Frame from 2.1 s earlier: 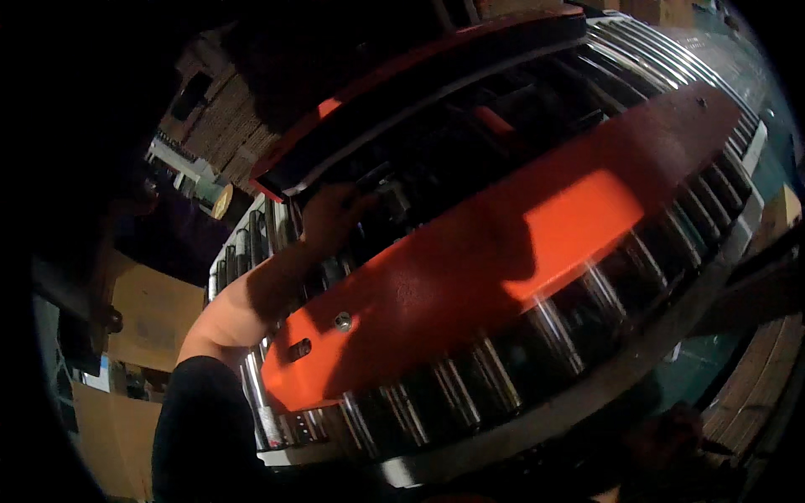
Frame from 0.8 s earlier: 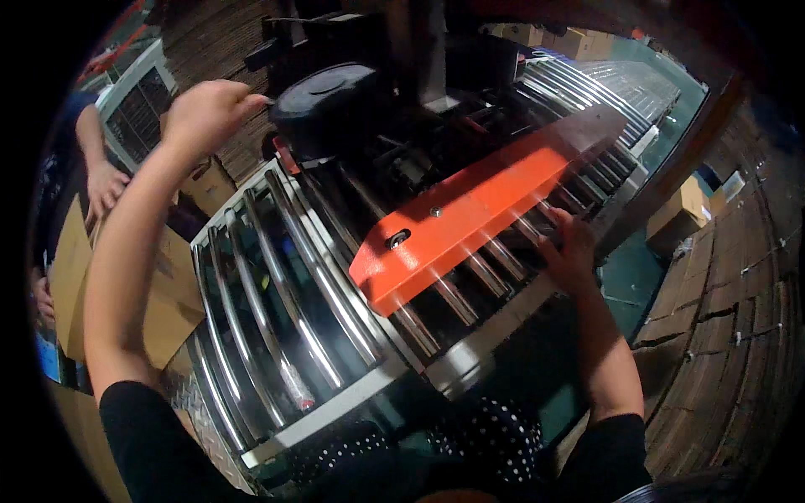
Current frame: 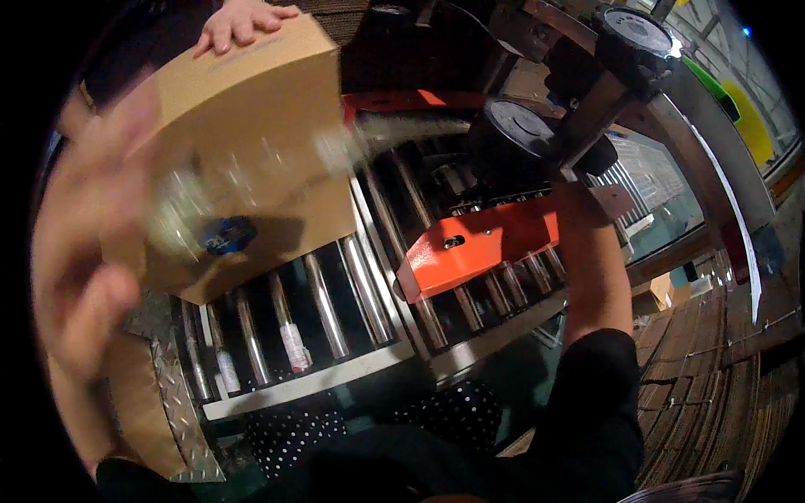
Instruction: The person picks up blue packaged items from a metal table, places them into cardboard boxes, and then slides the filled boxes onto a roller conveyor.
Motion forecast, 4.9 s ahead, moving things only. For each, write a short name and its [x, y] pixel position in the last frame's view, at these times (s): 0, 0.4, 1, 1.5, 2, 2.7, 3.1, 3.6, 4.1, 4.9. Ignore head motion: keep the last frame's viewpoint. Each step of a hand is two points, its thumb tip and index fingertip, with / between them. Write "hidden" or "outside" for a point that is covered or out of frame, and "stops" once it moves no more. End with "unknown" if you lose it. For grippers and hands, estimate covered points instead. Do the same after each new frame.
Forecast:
clear tape roll with loose strip: [340, 148] [471, 254] [458, 253] [494, 230] [502, 281] [508, 331] [508, 331] [508, 331] [496, 334] [549, 351]
left hand: [141, 264]/[125, 118] [263, 421]/[252, 397] [282, 387]/[248, 352] [289, 385]/[252, 344] [278, 376]/[247, 339] [261, 360]/[245, 329] [251, 370]/[238, 342] [222, 366]/[209, 344] [215, 356]/[207, 333] [451, 404]/[461, 366]
right hand: [510, 151]/[528, 146] [517, 151]/[531, 150] [517, 141]/[527, 142] [570, 161]/[575, 164] [537, 362]/[542, 356] [523, 343]/[529, 347] [516, 326]/[525, 320] [481, 333]/[481, 331] [471, 342]/[476, 338] [533, 353]/[528, 346]

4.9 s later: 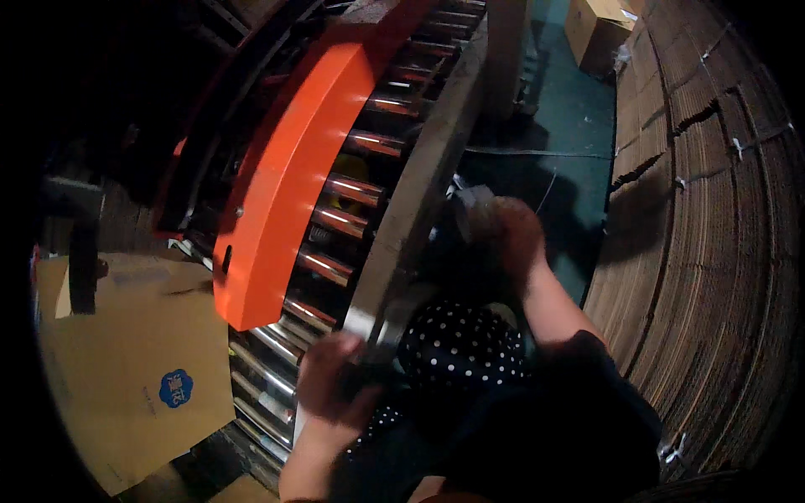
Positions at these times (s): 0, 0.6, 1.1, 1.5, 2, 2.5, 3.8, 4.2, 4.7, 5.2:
clear tape roll with loose strip: [475, 214] [364, 256] [379, 296] [261, 262] [511, 179] hidden hidden hidden hidden hidden
left hand: [379, 386]/[351, 343] [428, 284]/[393, 236] [408, 335]/[384, 311] [367, 272]/[357, 238] [256, 377]/[255, 361] [293, 428]/[291, 433] [321, 417]/[321, 426] [348, 442]/[325, 436] [338, 483]/[317, 463] [335, 476]/[316, 459]
right hand: [501, 206]/[488, 203] [458, 217]/[442, 197] [550, 218]/[503, 198] [460, 258]/[446, 202] [516, 179]/[526, 183] [449, 185]/[439, 190] [431, 146]/[418, 148] [416, 144]/[407, 145] [406, 151]/[402, 149] [414, 186]/[421, 182]

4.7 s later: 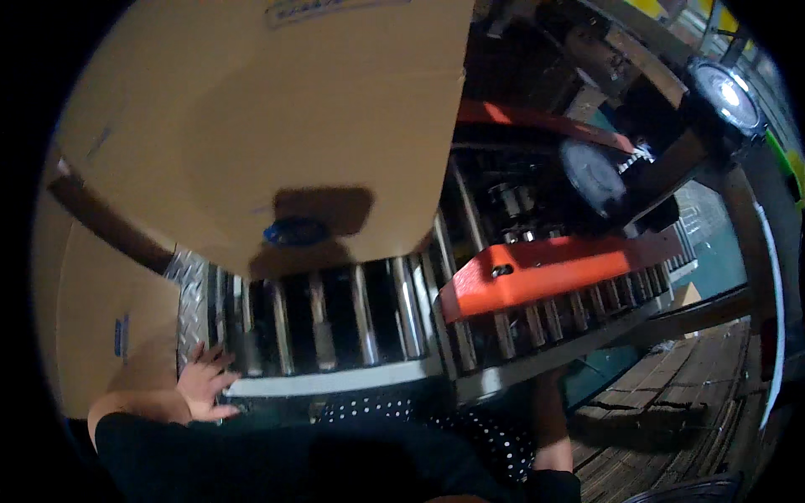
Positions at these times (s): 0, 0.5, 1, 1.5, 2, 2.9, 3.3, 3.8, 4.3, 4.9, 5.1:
brown cardboard box: [270, 138] [270, 138] [270, 138] [229, 63] [158, 128] [388, 12] hidden hidden hidden hidden hidden
brown cardboard box: [107, 308] [107, 308] [107, 308] [107, 308] [107, 308] [107, 308] [107, 308] [92, 322] [106, 260] hidden hidden
left hand: [234, 414]/[234, 379] [243, 410]/[242, 380] [227, 420]/[196, 333] [114, 284]/[151, 259] [154, 268]/[133, 188] [367, 150]/[331, 117] unknown
right hand: [572, 324]/[563, 313] [559, 348]/[553, 343] [319, 444]/[428, 247] [285, 181]/[309, 174] [248, 75]/[248, 18] [431, 155]/[480, 118] [318, 452]/[387, 429] [82, 353]/[97, 357] [179, 317]/[221, 305] [199, 271]/[245, 170] [337, 141]/[399, 89]

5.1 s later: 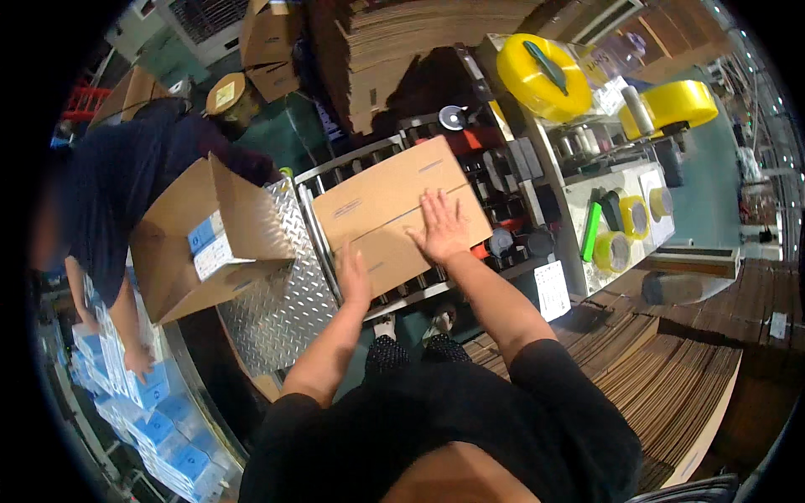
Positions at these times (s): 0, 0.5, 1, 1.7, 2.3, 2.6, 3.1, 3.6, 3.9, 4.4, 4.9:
brown cardboard box: [400, 216] [521, 227] [593, 446] hidden hidden hidden hidden hidden hidden hidden hidden
brown cardboard box: hidden [668, 466] [668, 466] [653, 499] [311, 426] [295, 389] [277, 379] [285, 362] [249, 347] [280, 336] [266, 350]
left hand: [358, 255]/[344, 238] [435, 202]/[418, 184] [341, 314]/[337, 305] outside [239, 466]/[230, 463] [204, 407]/[175, 393] [238, 444]/[199, 399] [262, 409]/[237, 396] [188, 392]/[180, 384] [203, 377]/[221, 358] [199, 394]/[195, 388]
right hand: [411, 228]/[425, 195] [425, 316]/[431, 304] [555, 491]/[568, 496] outside [356, 485]/[368, 481] [339, 428]/[349, 416] [306, 395]/[279, 373] [334, 389]/[308, 357] [320, 333]/[333, 309] [293, 433]/[262, 383] [315, 428]/[300, 415]

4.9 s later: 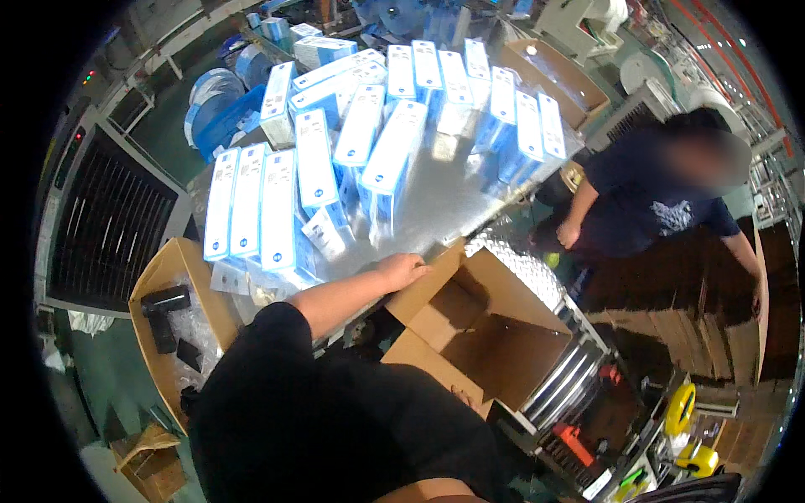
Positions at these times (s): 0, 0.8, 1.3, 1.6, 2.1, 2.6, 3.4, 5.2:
brown cardboard box: [475, 329] [485, 351] stops
three blue and white packs: [358, 157] [373, 199] [384, 215] [445, 186] [503, 347] [486, 319] [459, 323] [459, 323]
three blue and white packs: [254, 211] [254, 211] [254, 211] [254, 211] [254, 211] [254, 211] [254, 211] [441, 206]
left hand: [426, 271]/[417, 259] [359, 205]/[367, 177] [355, 186]/[357, 192] [353, 223]/[368, 174] [396, 289]/[387, 255] [217, 311]/[212, 311] [195, 319]/[193, 312] [357, 298]/[368, 264]
right hand: [443, 406]/[449, 387] [410, 241]/[430, 239] [407, 252]/[424, 236] [452, 287]/[466, 255] [517, 360]/[538, 330] [470, 341]/[485, 314] [452, 331]/[460, 322] [477, 322]/[487, 284]

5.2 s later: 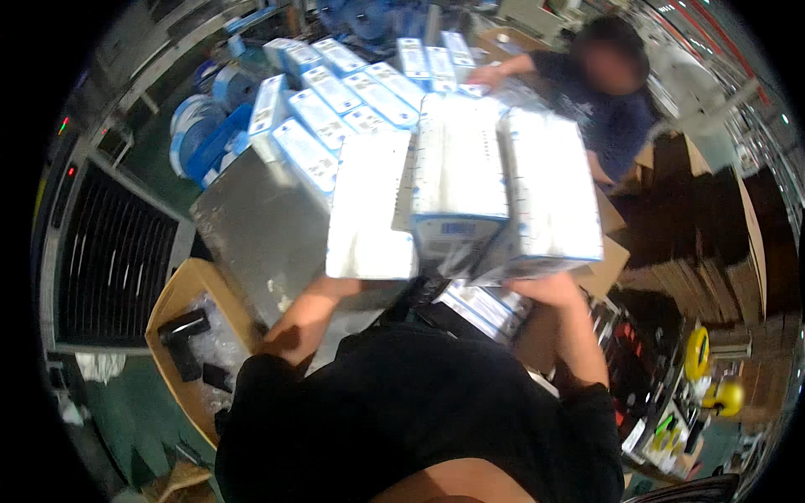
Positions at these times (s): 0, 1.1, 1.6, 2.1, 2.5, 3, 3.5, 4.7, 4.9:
brown cardboard box: [497, 324] [508, 295] [495, 303] [544, 318] [611, 343] [627, 364] [632, 371] hidden hidden
three blue and white packs: [459, 195] [510, 295] hidden hidden hidden hidden hidden hidden hidden
blue and white pack: [306, 161] [306, 161] [424, 174] [425, 196] [425, 196] hidden hidden hidden hidden
brown cardboard box: hidden outside outside outside outside outside outside [541, 329] [554, 318]
left hand: [391, 287]/[400, 254] [455, 303]/[478, 286] [463, 238]/[453, 209] [509, 322]/[509, 297] [583, 327]/[588, 317] [615, 359]/[624, 344] [508, 340]/[508, 334] [521, 251]/[494, 210] [507, 257]/[508, 224]
right hand: [505, 290]/[508, 257] [524, 315]/[532, 299] [495, 331]/[517, 314] [536, 336]/[554, 320] [603, 349]/[618, 342] [591, 397]/[601, 394] outside [568, 379]/[567, 369] [592, 371]/[595, 352]

